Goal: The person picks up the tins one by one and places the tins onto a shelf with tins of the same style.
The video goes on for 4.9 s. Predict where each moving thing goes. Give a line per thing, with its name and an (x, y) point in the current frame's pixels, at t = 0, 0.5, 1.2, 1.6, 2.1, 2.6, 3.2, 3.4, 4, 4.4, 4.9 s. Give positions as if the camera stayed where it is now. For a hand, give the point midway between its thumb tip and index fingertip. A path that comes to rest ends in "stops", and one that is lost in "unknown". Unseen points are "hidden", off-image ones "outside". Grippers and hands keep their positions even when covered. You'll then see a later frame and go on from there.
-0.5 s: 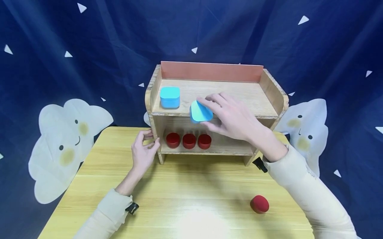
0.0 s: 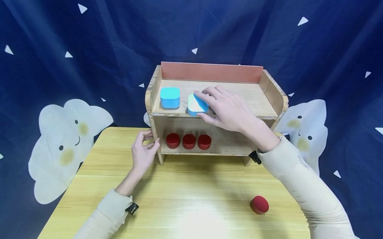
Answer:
blue rounded square tin: (198, 105) (196, 104) (192, 99) stops
right hand: (195, 103) (193, 101) (189, 96) (189, 95) (200, 99) (208, 119) (219, 146) (222, 151) (234, 177) (240, 187) (247, 199)

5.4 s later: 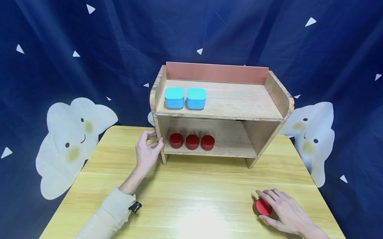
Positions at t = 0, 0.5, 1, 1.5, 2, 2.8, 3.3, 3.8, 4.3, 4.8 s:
red round tin: (262, 208) (263, 207) (261, 204) (256, 199) (251, 194) (239, 174) (233, 159) (229, 153) (226, 150) (224, 148)
right hand: (257, 205) (261, 208) (260, 206) (255, 201) (249, 194) (239, 174) (233, 161) (228, 153) (226, 150) (224, 149)

